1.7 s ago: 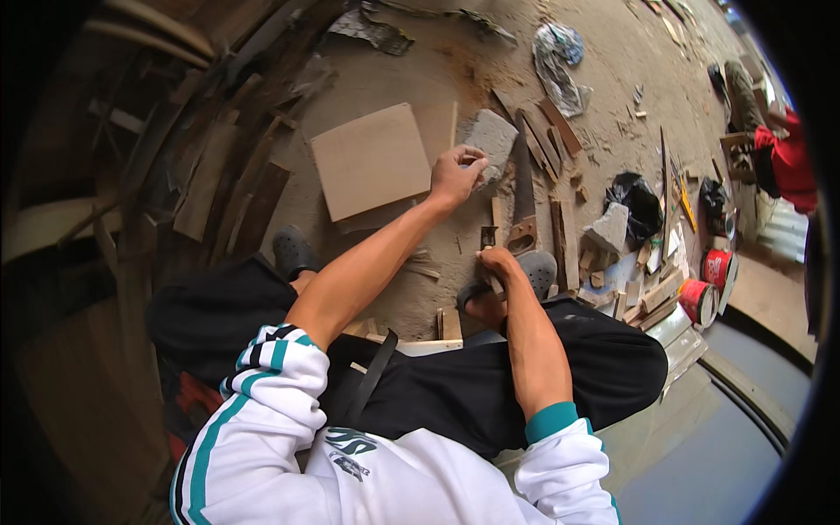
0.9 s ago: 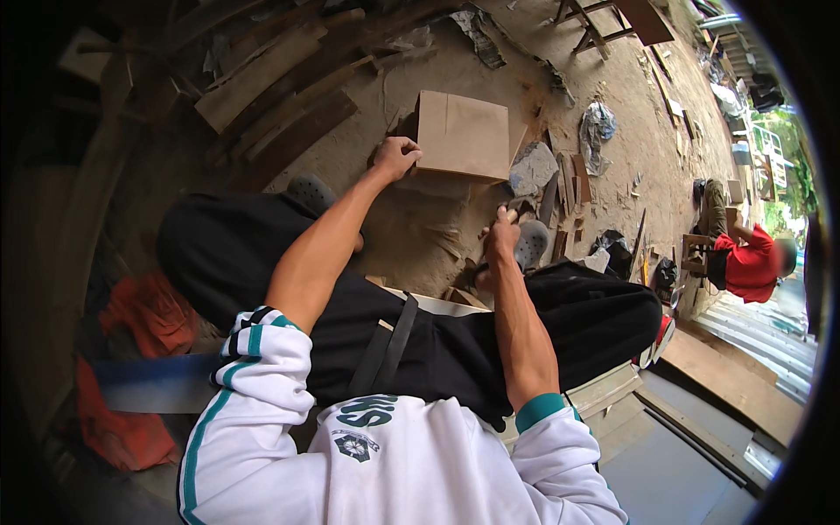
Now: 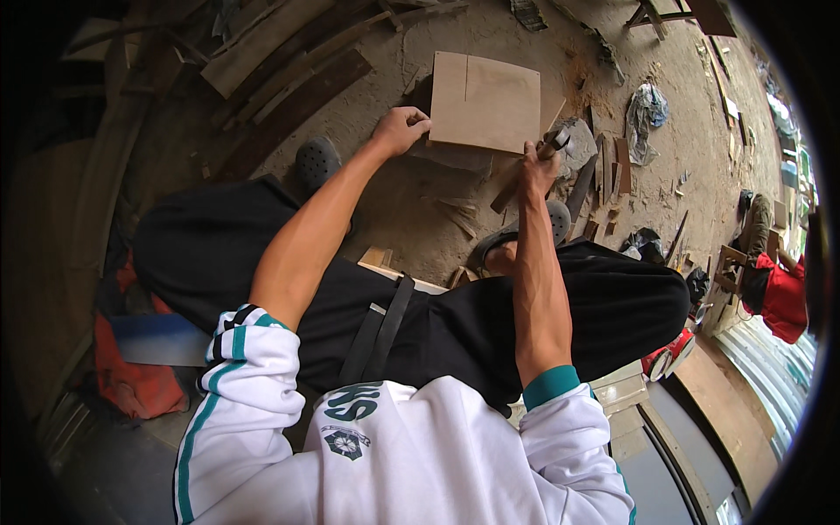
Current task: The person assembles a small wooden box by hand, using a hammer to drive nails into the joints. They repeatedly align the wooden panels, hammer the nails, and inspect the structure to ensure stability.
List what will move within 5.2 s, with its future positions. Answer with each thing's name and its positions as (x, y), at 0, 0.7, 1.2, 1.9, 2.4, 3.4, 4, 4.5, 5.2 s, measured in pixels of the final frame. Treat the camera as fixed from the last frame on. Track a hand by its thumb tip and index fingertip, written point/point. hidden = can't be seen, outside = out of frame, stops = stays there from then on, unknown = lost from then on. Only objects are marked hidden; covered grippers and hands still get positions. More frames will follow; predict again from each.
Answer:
claw hammer with wooden handle: (538, 160) (537, 165) (531, 160) (530, 166) (521, 161) (504, 160) (503, 160) (483, 173) (459, 168)
right hand: (528, 142)/(540, 147) (524, 153)/(537, 154) (522, 155)/(534, 154) (517, 152)/(534, 160) (506, 151)/(523, 156) (492, 161)/(510, 152) (490, 158)/(509, 152) (483, 150)/(492, 156) (459, 145)/(451, 144)

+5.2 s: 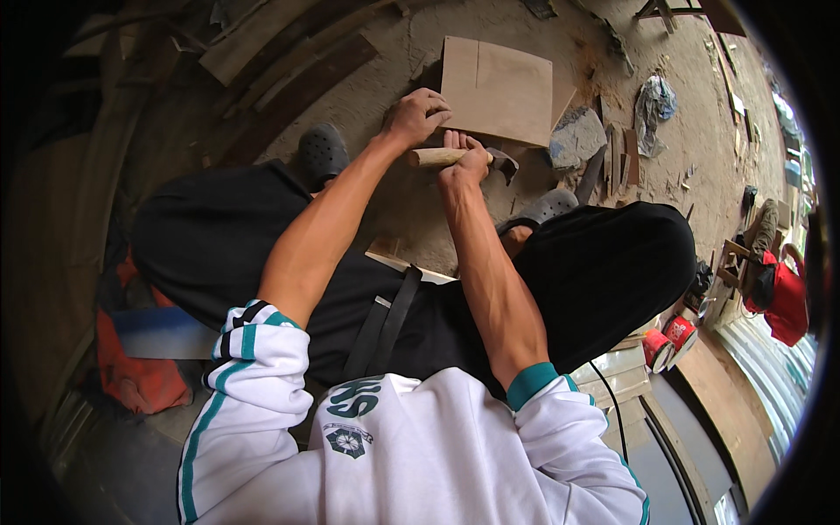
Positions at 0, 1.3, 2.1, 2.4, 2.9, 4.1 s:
claw hammer with wooden handle: (470, 157) (474, 156) (478, 146) (470, 139) (470, 128) (471, 132)
right hand: (470, 134)/(462, 133) (469, 135)/(464, 131) (460, 149)/(473, 139) (455, 147)/(468, 132) (456, 138)/(468, 128) (460, 145)/(472, 129)

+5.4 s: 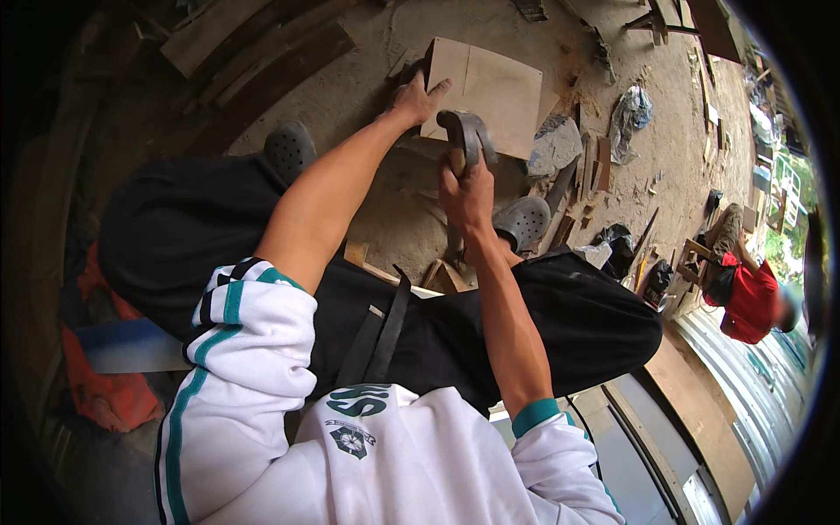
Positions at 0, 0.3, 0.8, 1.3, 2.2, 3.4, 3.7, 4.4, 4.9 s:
claw hammer with wooden handle: (461, 157) (467, 156) (478, 153) (477, 167) (479, 173) (458, 174) (470, 169) (459, 168) (460, 164)

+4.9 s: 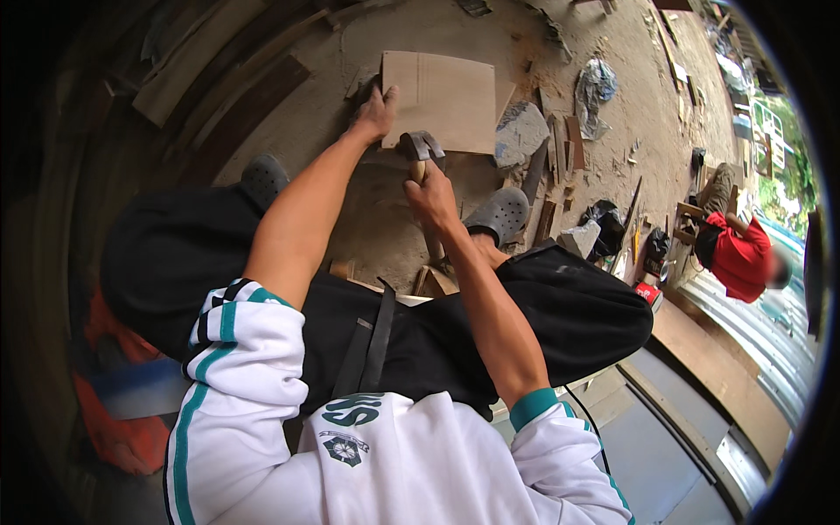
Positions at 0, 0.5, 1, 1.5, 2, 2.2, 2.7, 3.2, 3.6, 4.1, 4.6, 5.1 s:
small wooden box: (438, 102) (431, 103) (432, 97) (420, 98) (408, 100) (389, 96) (387, 99) (392, 101) (396, 102) (404, 98) (406, 103) (410, 104)
claw hammer with wooden handle: (420, 171) (462, 213) (432, 220) (472, 226) (455, 216) (455, 212) (460, 219) (452, 234) (461, 230) (474, 232) (470, 227) (470, 227)
left hand: (395, 85)/(373, 82) (391, 137)/(359, 114) (432, 134)/(401, 150) (452, 122)/(435, 135) (417, 129)/(409, 136) (401, 126)/(398, 133) (420, 136)/(410, 154) (422, 149)/(436, 138) (426, 153)/(439, 149) (450, 142)/(450, 142) (428, 155)/(442, 106) (428, 161)/(426, 108)
right hand: (412, 180)/(418, 172) (449, 216)/(447, 216) (417, 217)/(417, 221) (460, 217)/(457, 222) (442, 209)/(443, 213) (439, 208)/(440, 212) (445, 213)/(447, 220) (440, 233)/(439, 238) (458, 224)/(456, 226) (484, 229)/(479, 227) (485, 178)/(483, 179) (512, 140)/(510, 131)

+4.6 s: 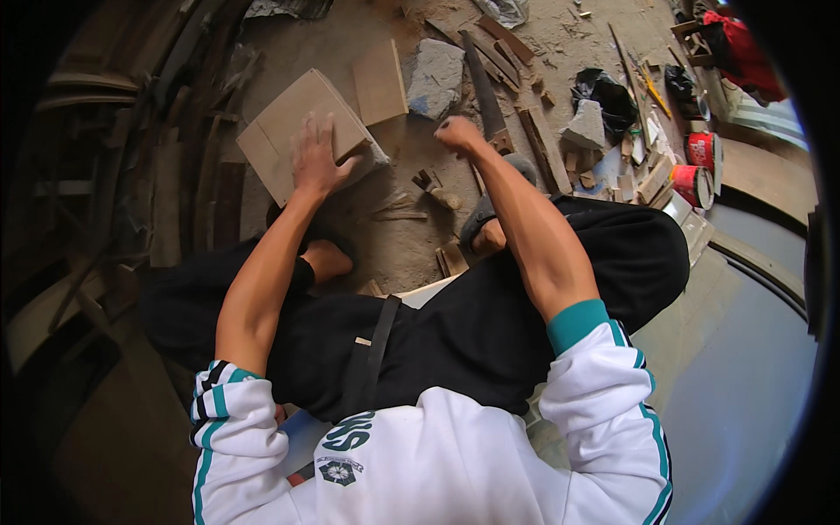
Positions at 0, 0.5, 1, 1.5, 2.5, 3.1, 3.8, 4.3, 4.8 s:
small wooden box: (302, 138) (301, 138) (298, 141) (297, 142) (261, 124) (380, 80) (370, 93) (369, 96) (340, 122)
left hand: (357, 159)/(330, 114) (356, 165)/(318, 129) (328, 129)/(284, 125) (295, 181)/(280, 194) (201, 184)/(233, 180) (270, 108)/(286, 93) (275, 131)/(267, 111) (272, 142)/(265, 105) (253, 157)/(300, 125)
right hand: (436, 135)/(439, 135) (432, 83)/(428, 76) (404, 150)/(419, 155) (349, 130)/(358, 143) (323, 70)/(302, 75) (484, 90)/(458, 72) (472, 110)/(445, 102) (441, 157)/(452, 107) (427, 136)/(434, 91)

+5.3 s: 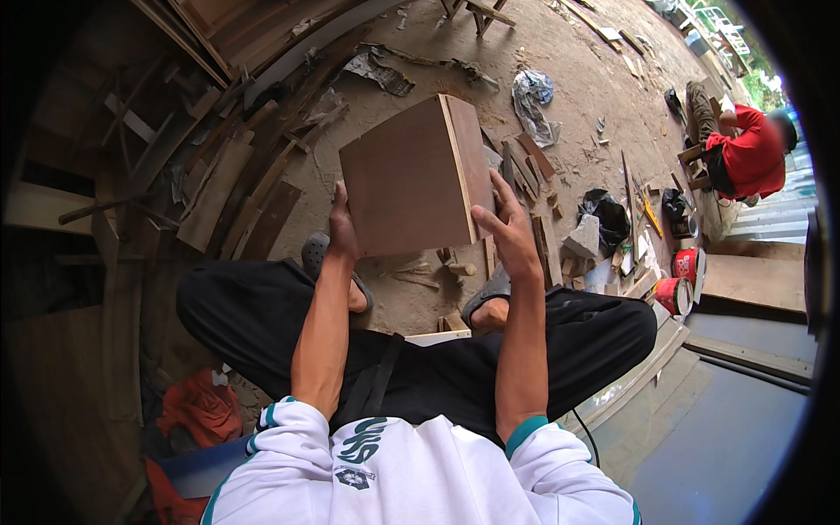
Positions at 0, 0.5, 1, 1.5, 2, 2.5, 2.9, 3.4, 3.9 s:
small wooden box: (416, 177) (430, 195) (437, 200) (436, 196) (431, 216) (418, 227) (399, 224) (394, 227) (394, 215)
left hand: (337, 182)/(377, 174) (350, 178)/(375, 166) (357, 183)/(378, 171) (362, 181)/(373, 178) (376, 185)/(370, 191) (362, 189)/(388, 196) (347, 201)/(373, 207) (342, 209)/(372, 213) (301, 187)/(345, 180)
right hand: (475, 207)/(487, 174) (519, 188)/(481, 189) (517, 191)/(483, 189) (511, 192)/(479, 195) (502, 202)/(470, 213) (501, 188)/(461, 197) (489, 186)/(457, 187) (428, 226)/(454, 184) (442, 196)/(442, 185)

